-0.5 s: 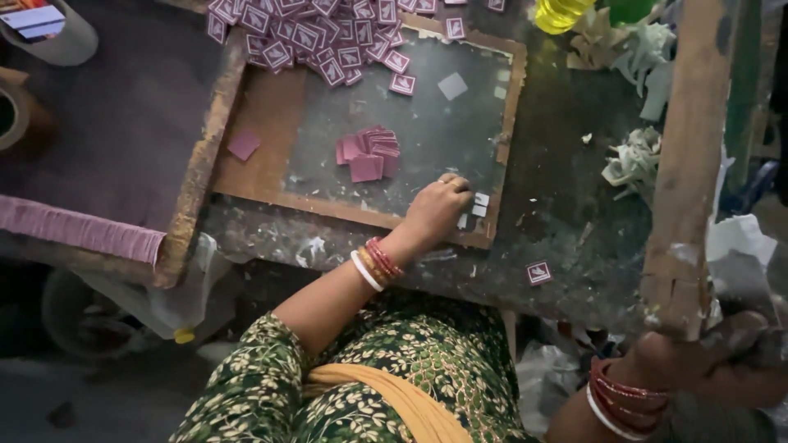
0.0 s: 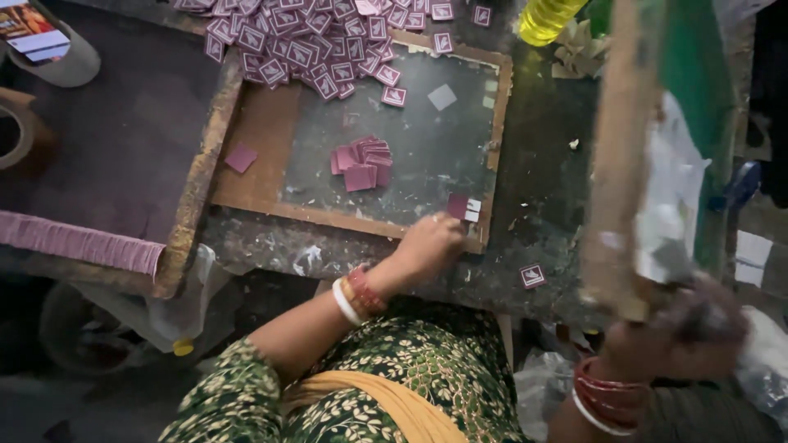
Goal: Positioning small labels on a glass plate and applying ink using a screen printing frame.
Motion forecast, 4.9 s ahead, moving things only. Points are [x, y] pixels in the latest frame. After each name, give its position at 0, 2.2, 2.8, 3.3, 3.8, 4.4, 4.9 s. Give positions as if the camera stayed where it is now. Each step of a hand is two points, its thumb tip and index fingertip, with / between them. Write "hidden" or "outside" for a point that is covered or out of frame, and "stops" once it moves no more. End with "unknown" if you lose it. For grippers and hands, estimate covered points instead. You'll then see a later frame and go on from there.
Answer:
wooden screen printing frame with green mesh: [667, 154] hidden hidden [732, 177] [716, 181] [570, 168] [568, 180]
small ink squeegee: [699, 314] hidden hidden hidden hidden [490, 245] [463, 248]
small pink square label: [457, 206] [466, 223] hidden hidden hidden hidden hidden
left hand: [456, 249]/[457, 245] [459, 212]/[454, 208] [374, 169]/[365, 156] [422, 236]/[422, 231] [449, 235]/[458, 227] [433, 268]/[412, 261] [414, 278]/[399, 259]

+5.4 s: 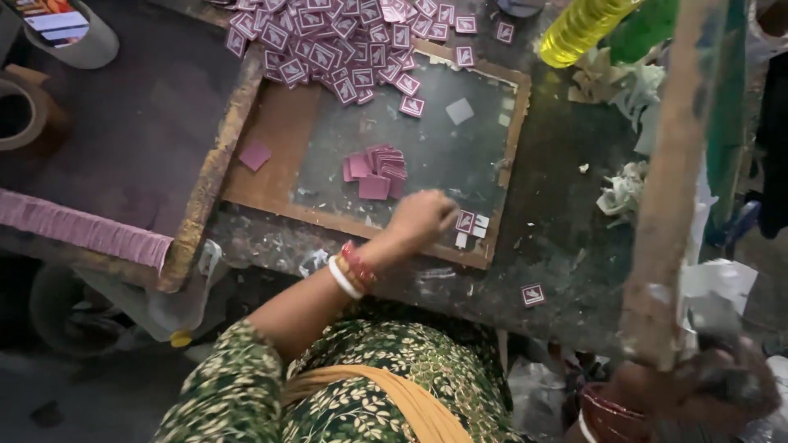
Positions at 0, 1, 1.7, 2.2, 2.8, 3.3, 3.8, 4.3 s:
wooden screen printing frame with green mesh: [692, 178] [733, 195] [690, 166] [582, 184] [631, 164] [749, 209] [721, 201] [717, 189]
small ink squeegee: [714, 322] hidden [693, 331] [489, 181] [581, 307] [630, 308] [684, 309] [744, 310]
small pink square label: hidden [449, 204] [472, 208] [472, 208] [472, 208] [461, 143] hidden hidden
small pink square label: hidden [375, 183] [375, 183] [375, 183] [375, 183] [375, 183] [401, 192] hidden
left hand: [461, 220]/[455, 220] [441, 226]/[449, 214] [469, 248]/[476, 243] [424, 267]/[408, 241] [476, 324]/[484, 284] [440, 142]/[436, 140] [398, 207]/[402, 198] [448, 215]/[456, 205]
right hand: [690, 336]/[715, 331] [719, 341]/[768, 358] [699, 316]/[708, 304] [489, 186]/[487, 174] [556, 288]/[567, 279] [732, 365]/[752, 355] [703, 336]/[721, 332] [713, 343]/[755, 350]

